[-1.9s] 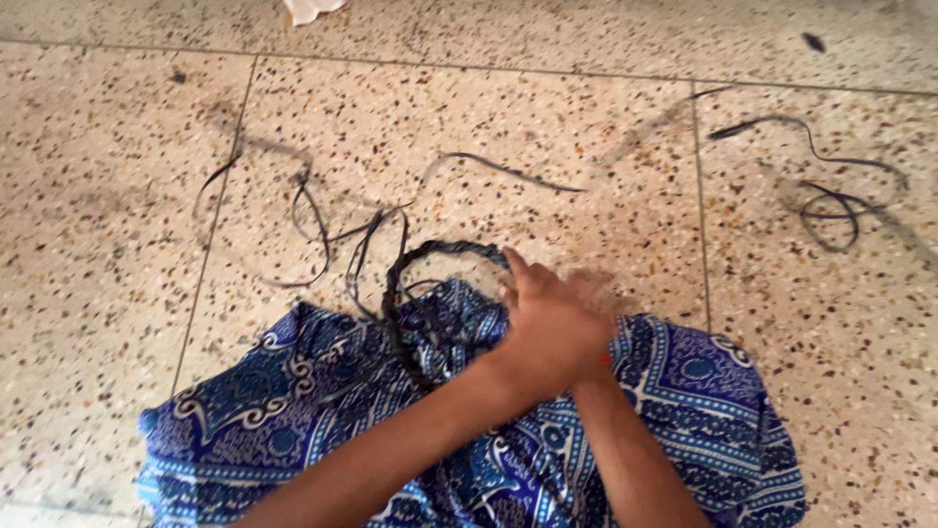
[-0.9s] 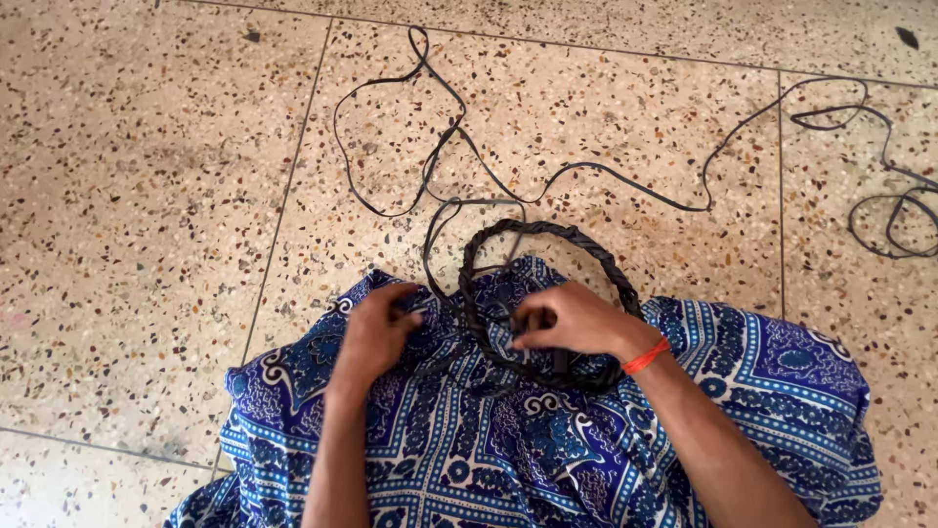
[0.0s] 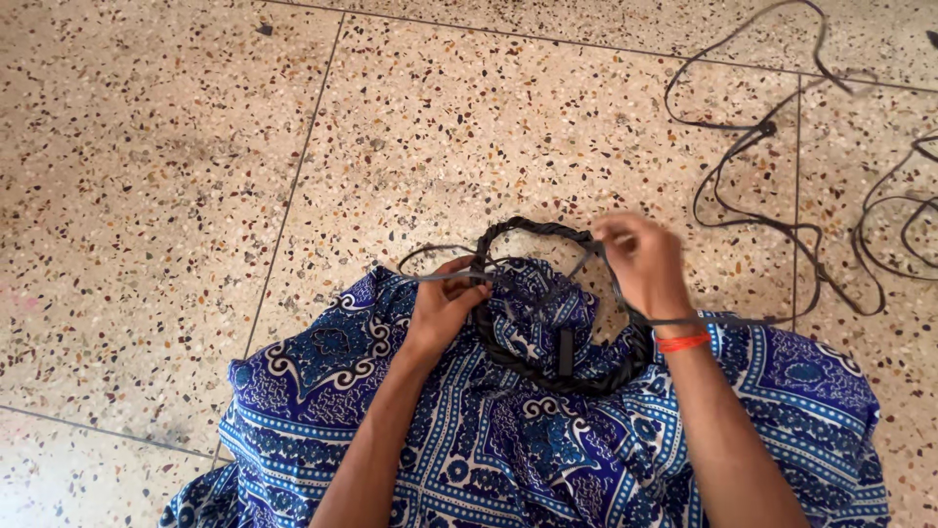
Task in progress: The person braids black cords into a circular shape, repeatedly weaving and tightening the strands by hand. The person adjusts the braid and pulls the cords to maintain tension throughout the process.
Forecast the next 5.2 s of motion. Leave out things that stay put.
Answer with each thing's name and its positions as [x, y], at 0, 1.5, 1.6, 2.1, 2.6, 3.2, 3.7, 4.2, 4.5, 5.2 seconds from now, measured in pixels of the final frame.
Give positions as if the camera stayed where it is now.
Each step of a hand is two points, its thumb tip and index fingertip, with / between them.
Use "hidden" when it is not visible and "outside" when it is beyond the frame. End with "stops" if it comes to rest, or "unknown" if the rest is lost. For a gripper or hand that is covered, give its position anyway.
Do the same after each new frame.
braided black ring: [563, 305] [553, 296] [553, 295] [559, 300] [549, 292] [547, 300] [544, 301] [557, 307] [555, 325] [572, 320]
long black cord: [755, 176] [733, 192] [733, 191] [747, 198] [751, 194] [745, 159] [756, 167] [747, 151] [742, 174] [741, 157]
left hand: [482, 289]/[472, 258] [481, 265]/[478, 265] [483, 271]/[480, 270] [490, 277]/[487, 277] [472, 269]/[477, 280] [501, 274]/[473, 293] [483, 261]/[457, 300] [466, 262]/[471, 307] [473, 278]/[481, 327] [499, 282]/[492, 341]
right hand: [598, 232]/[592, 217] [619, 300]/[549, 272] [640, 314]/[562, 303] [635, 255]/[608, 258] [932, 202]/[926, 183] [828, 195]/[798, 193] outside/[902, 227] [696, 212]/[667, 194] [613, 278]/[605, 240] [681, 229]/[667, 169]

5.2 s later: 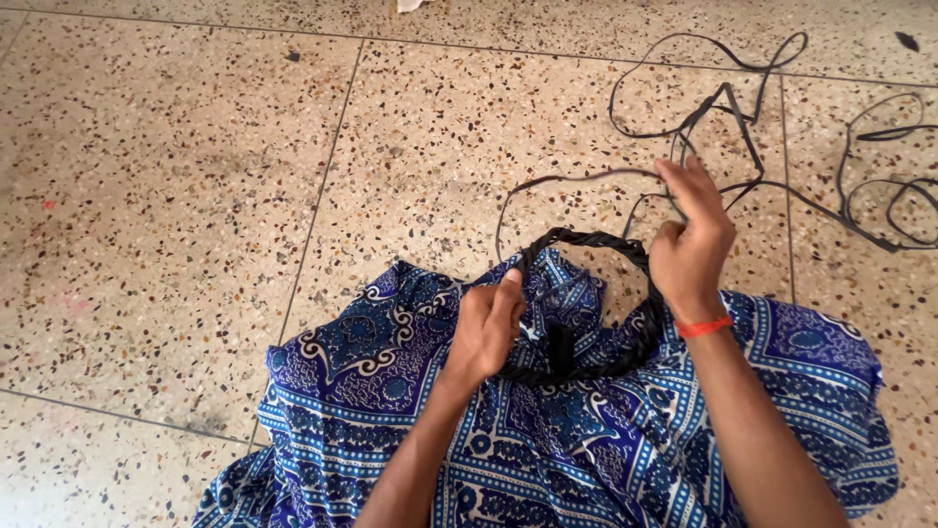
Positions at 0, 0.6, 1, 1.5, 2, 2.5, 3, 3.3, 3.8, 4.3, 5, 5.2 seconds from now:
braided black ring: [580, 305] [593, 318] [588, 314] [577, 309] [571, 310] [561, 316] [557, 326] [561, 328] [559, 320] [560, 311] [567, 314] [570, 315]
long black cord: [725, 147] [716, 155] [719, 161] [729, 165] [719, 163] [717, 164] [715, 143] [699, 121] [699, 125] [697, 134] stops
left hand: [511, 272]/[506, 328] [549, 319]/[520, 361] [541, 300]/[530, 315] [500, 264]/[505, 265] [485, 262]/[479, 230] [473, 265]/[483, 249] [472, 285]/[486, 297] [477, 285]/[505, 307] [474, 274]/[499, 297] [507, 264]/[515, 260] [516, 272]/[508, 267] [531, 278]/[518, 267]
right hand: [678, 220]/[661, 163] [574, 295]/[556, 231] [561, 270]/[595, 276] [549, 262]/[568, 232] [531, 291]/[530, 278] [538, 291]/[569, 220] [528, 302]/[550, 259] [529, 288]/[545, 289] [526, 305]/[535, 280] [572, 259]/[597, 261] [579, 237]/[586, 239] [590, 222]/[599, 227]

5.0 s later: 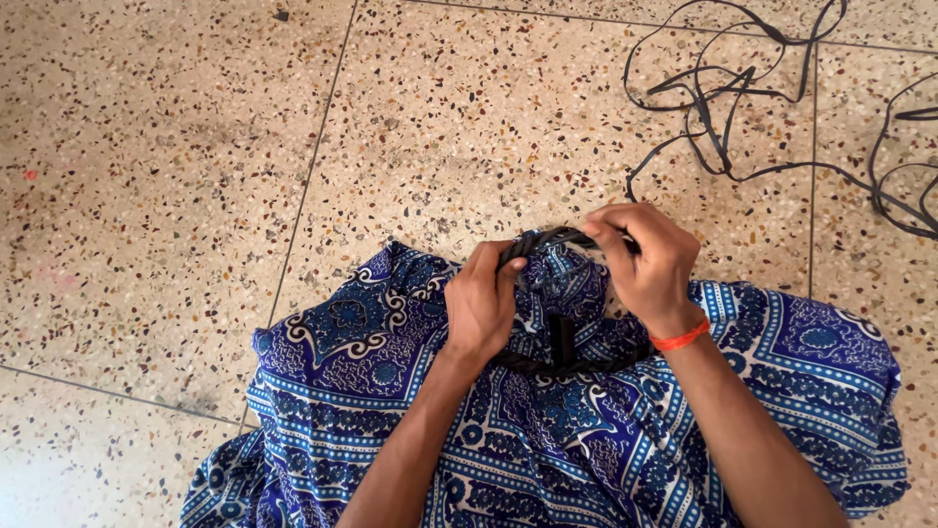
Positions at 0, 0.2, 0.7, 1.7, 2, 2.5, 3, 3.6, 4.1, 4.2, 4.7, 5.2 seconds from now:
braided black ring: [572, 301] [574, 302] [579, 314] [560, 304] [557, 305] [553, 303] [545, 307] [545, 304] [547, 303] [550, 303] [558, 290] [555, 296]
long black cord: [730, 110] [729, 108] [724, 111] [724, 112] [719, 125] [720, 127] [718, 137] [722, 138] [702, 208] [681, 213] [453, 342] [453, 327]
left hand: [519, 255]/[511, 249] [534, 262]/[522, 250] [563, 263]/[555, 244] [479, 242]/[485, 211] [533, 254]/[530, 238] [575, 290]/[571, 290] [563, 276]/[566, 252] [625, 209]/[633, 189] [558, 292]/[561, 285] [544, 312]/[543, 305] [110, 483]/[103, 467] [436, 359]/[450, 346]
right hand: [588, 220]/[595, 221] [600, 203]/[609, 209] [586, 212]/[598, 213] [607, 201]/[589, 191] [609, 200]/[580, 208] [602, 202]/[576, 210] [581, 220]/[560, 214] [578, 225]/[558, 218] [590, 219]/[574, 209] [595, 213]/[579, 205] [614, 207]/[604, 210] [591, 219]/[590, 219]

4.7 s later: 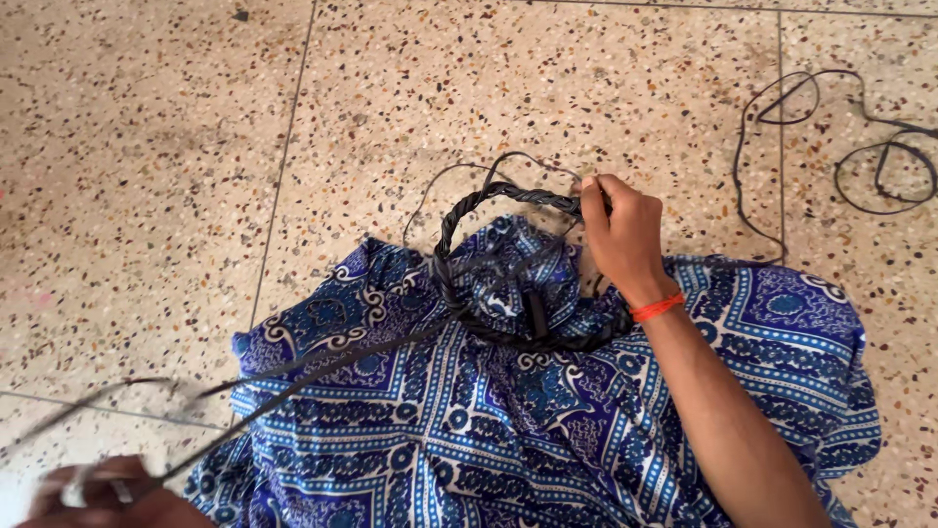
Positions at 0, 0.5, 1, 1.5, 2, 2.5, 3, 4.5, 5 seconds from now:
long black cord: [432, 323] [431, 308] [444, 270] [173, 298] [286, 296] [319, 271] [327, 267] [199, 278] [188, 323]
left hand: [100, 477]/[92, 461] [415, 340]/[428, 327] [487, 285]/[507, 274] unknown
right hand: [586, 181]/[577, 186] [564, 194]/[564, 194] [579, 185]/[580, 188] [594, 170]/[589, 176] [582, 178]/[585, 183] [570, 187]/[580, 179] [571, 186]/[576, 176] [582, 184]/[586, 182] [589, 188]/[593, 183]

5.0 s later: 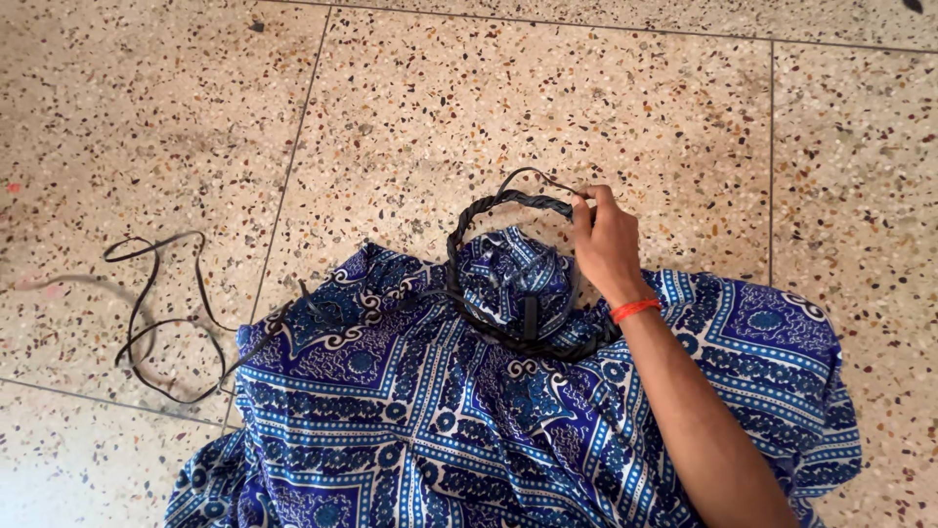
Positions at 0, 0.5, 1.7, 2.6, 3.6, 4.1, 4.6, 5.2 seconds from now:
braided black ring: [538, 274] [533, 272] [528, 274] [524, 270] [525, 278] [515, 273] [518, 294] [507, 293]
long black cord: [191, 315] [306, 235] [356, 213] [685, 113] [732, 106] [788, 174] [771, 205] [754, 219]
right hand: [578, 199]/[582, 196] [571, 199]/[573, 192] [564, 202]/[566, 193] [564, 206]/[570, 192] [554, 216]/[553, 209] [552, 212]/[545, 200] [548, 223]/[517, 229] [574, 245]/[551, 196]

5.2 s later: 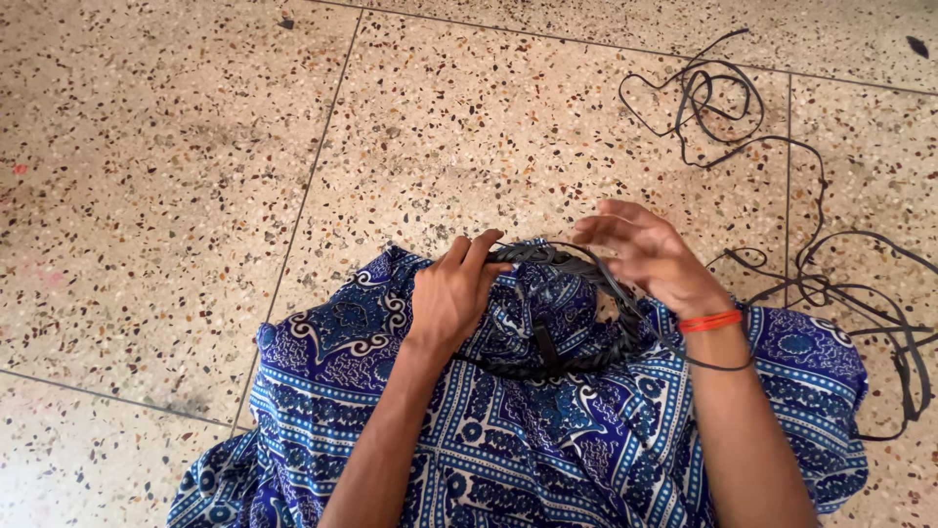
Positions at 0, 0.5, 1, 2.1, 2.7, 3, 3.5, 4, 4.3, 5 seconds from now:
braided black ring: [542, 309] [565, 321] [569, 314] [550, 303] [552, 300] [560, 305] [564, 311] [573, 312] [569, 311] [564, 306]
long black cord: [799, 249] [794, 206] [786, 209] [804, 234] [802, 243] [794, 247] stops
left hand: [508, 262]/[495, 232] [519, 286]/[505, 235] [515, 266]/[514, 248] [502, 244]/[475, 251] [498, 245]/[486, 235] [511, 257]/[518, 221] [544, 266]/[527, 243] [553, 276]/[535, 245] [550, 274]/[537, 240] [531, 264]/[529, 244]
right hand: [613, 265]/[591, 215] [669, 193]/[645, 197] [667, 182]/[648, 202] [538, 285]/[549, 280] [526, 288]/[521, 271] [539, 267]/[537, 253] [559, 240]/[560, 233] [576, 232]/[578, 227] stops

